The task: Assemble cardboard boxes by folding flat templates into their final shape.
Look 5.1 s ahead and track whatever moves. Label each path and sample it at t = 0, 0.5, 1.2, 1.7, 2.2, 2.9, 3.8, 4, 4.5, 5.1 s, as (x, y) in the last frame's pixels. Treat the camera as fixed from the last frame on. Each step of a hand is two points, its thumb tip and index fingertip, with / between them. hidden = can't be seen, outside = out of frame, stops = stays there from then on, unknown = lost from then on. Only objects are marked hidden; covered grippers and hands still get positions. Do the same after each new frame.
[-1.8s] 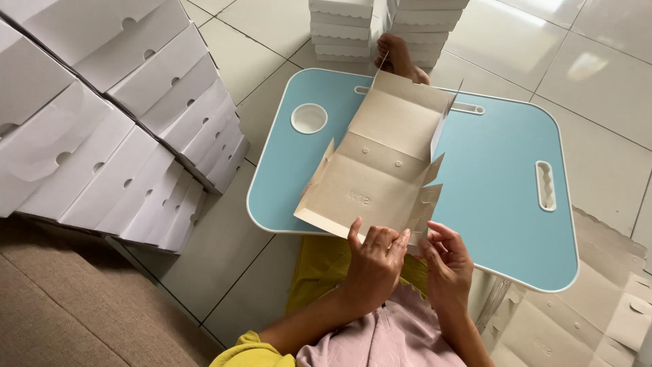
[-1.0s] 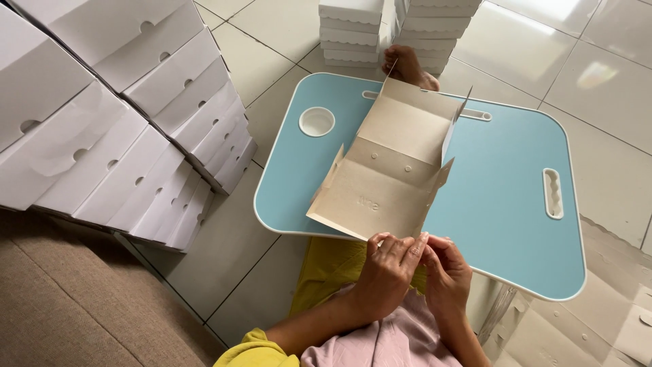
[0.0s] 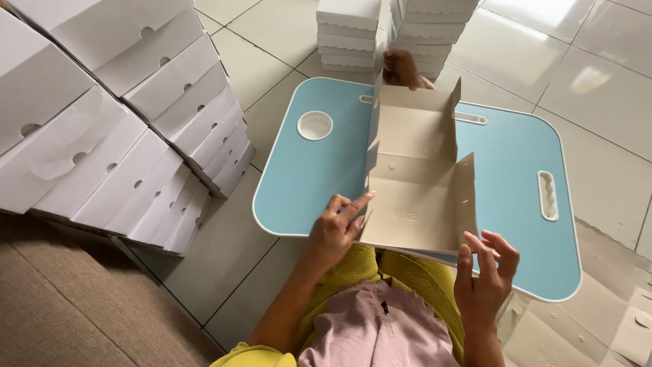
left hand: (358, 217)/(369, 191) (380, 236)/(388, 223) (383, 241)/(392, 233) (399, 245)/(393, 232) (399, 245)/(395, 232) (403, 249)/(399, 235) (398, 242)/(395, 241) (385, 230)/(393, 231) (357, 212)/(361, 207) (355, 186)/(362, 177)
right hand: (468, 248)/(466, 237) (382, 265)/(385, 244) (407, 257)/(412, 233) (403, 255)/(404, 240) (406, 252)/(406, 235) (413, 253)/(407, 239) (402, 252)/(400, 242) (386, 261)/(382, 248) (482, 205)/(479, 192) (470, 209)/(456, 195)

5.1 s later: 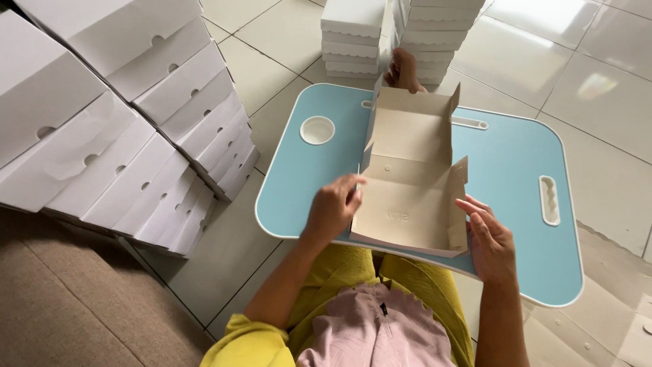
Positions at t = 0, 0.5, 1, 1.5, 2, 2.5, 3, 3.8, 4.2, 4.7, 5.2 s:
white cardboard box: (410, 171) (411, 179) (413, 163) (406, 163) (392, 172) (391, 175) (390, 179) (398, 180) (409, 185) (416, 187) (424, 184)
left hand: (358, 193)/(365, 183) (473, 165)/(478, 148) (458, 155)/(451, 159) (457, 170)/(464, 172) (453, 198)/(449, 188) (445, 207)/(441, 198) (442, 214)/(439, 206) (442, 226)/(453, 190) (353, 176)/(349, 149) (363, 194)/(358, 170) (358, 201)/(364, 188)
right hand: (474, 216)/(459, 202) (469, 212)/(459, 197) (470, 210)/(459, 195) (459, 211)/(456, 193) (453, 210)/(454, 200) (455, 214)/(460, 199) (457, 214)/(461, 199) (449, 213)/(450, 201) (469, 214)/(458, 201) (463, 205)/(458, 188) (369, 203)/(365, 192)

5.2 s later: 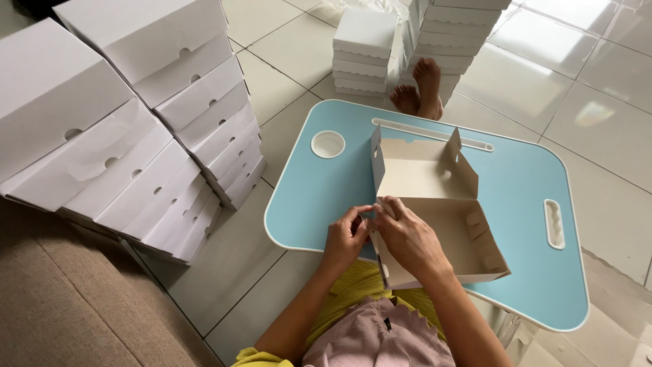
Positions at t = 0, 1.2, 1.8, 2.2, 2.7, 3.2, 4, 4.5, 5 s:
left hand: (365, 221)/(372, 208) (383, 243)/(386, 233) (382, 241)/(386, 232) (386, 239)/(382, 218) (393, 238)/(382, 236) (391, 235)/(386, 233) (382, 222)/(380, 208) (381, 214)/(379, 200) (382, 216)/(382, 201)
right hand: (377, 224)/(373, 212) (401, 242)/(394, 232) (400, 244)/(400, 234) (402, 243)/(397, 229) (401, 246)/(396, 229) (392, 250)/(384, 229) (505, 187)/(499, 171) (479, 189)/(478, 197) (491, 181)/(482, 173)

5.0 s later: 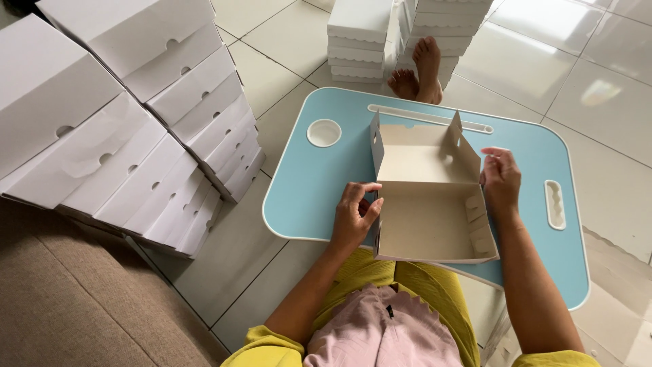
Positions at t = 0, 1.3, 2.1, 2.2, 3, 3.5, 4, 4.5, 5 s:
white cardboard box: (429, 191) (460, 197) (448, 213) (436, 209) (412, 203) (412, 199) (404, 200) (402, 199) (407, 197)
left hand: (380, 200)/(378, 185) (379, 200)/(381, 185) (429, 231)/(432, 203) (451, 264)/(452, 210) (437, 224)/(434, 227) (463, 239)/(465, 237) (456, 237)/(459, 237) stops
right hand: (490, 160)/(482, 153) (509, 230)/(541, 192) (513, 230)/(524, 217) (497, 237)/(499, 223) (478, 247)/(477, 237) (476, 240)/(476, 241) (476, 238)/(477, 237) (478, 238)/(480, 230) (476, 239)/(478, 236)

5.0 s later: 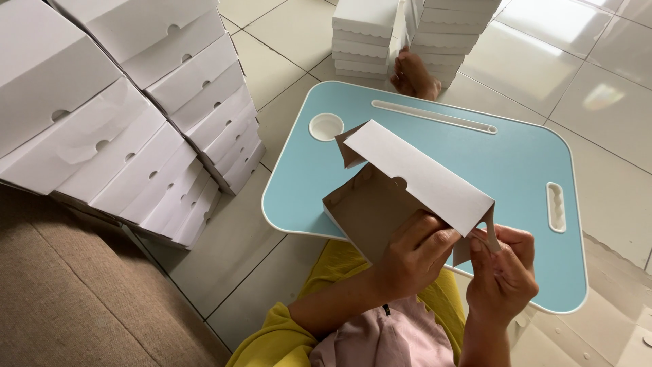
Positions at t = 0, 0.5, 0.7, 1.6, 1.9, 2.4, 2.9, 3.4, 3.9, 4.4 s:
white cardboard box: (407, 194) (410, 194) (411, 194) (414, 196) (420, 199) (447, 219) (456, 235) (445, 218) (478, 230) (472, 220)
left hand: (452, 232)/(458, 233) (458, 233)/(459, 235) (458, 233)/(461, 236) (463, 243)/(470, 241) (463, 255)/(487, 240) (404, 217)/(386, 165) (411, 227)/(403, 168) (390, 200)/(381, 163) (416, 231)/(426, 208) (407, 238)/(408, 239)
right hand: (474, 239)/(477, 236) (475, 239)/(491, 241) (476, 243)/(492, 255) (469, 253)/(479, 250) (470, 242)/(501, 247) (524, 262)/(549, 245) (573, 259)/(554, 262) (517, 243)/(513, 250) (446, 246)/(448, 246) (445, 237)/(459, 257)

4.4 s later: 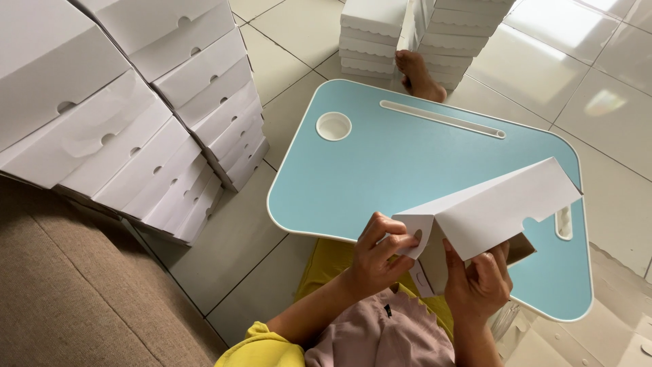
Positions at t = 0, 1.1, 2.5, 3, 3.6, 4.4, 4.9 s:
white cardboard box: (479, 224) (476, 225) (467, 216) (450, 208) (444, 177) (435, 225) (436, 227)
left hand: (413, 240)/(414, 242) (420, 246)/(423, 245) (425, 248)/(410, 241) (399, 212)/(385, 156) (382, 163)/(381, 139) (357, 181)/(379, 159) (424, 270)/(437, 235)
right hand: (451, 240)/(464, 261) (442, 253)/(445, 260) (427, 234)/(424, 224) (476, 222)/(467, 208) (482, 187)/(485, 183) (516, 215)/(503, 185) (496, 284)/(498, 276)

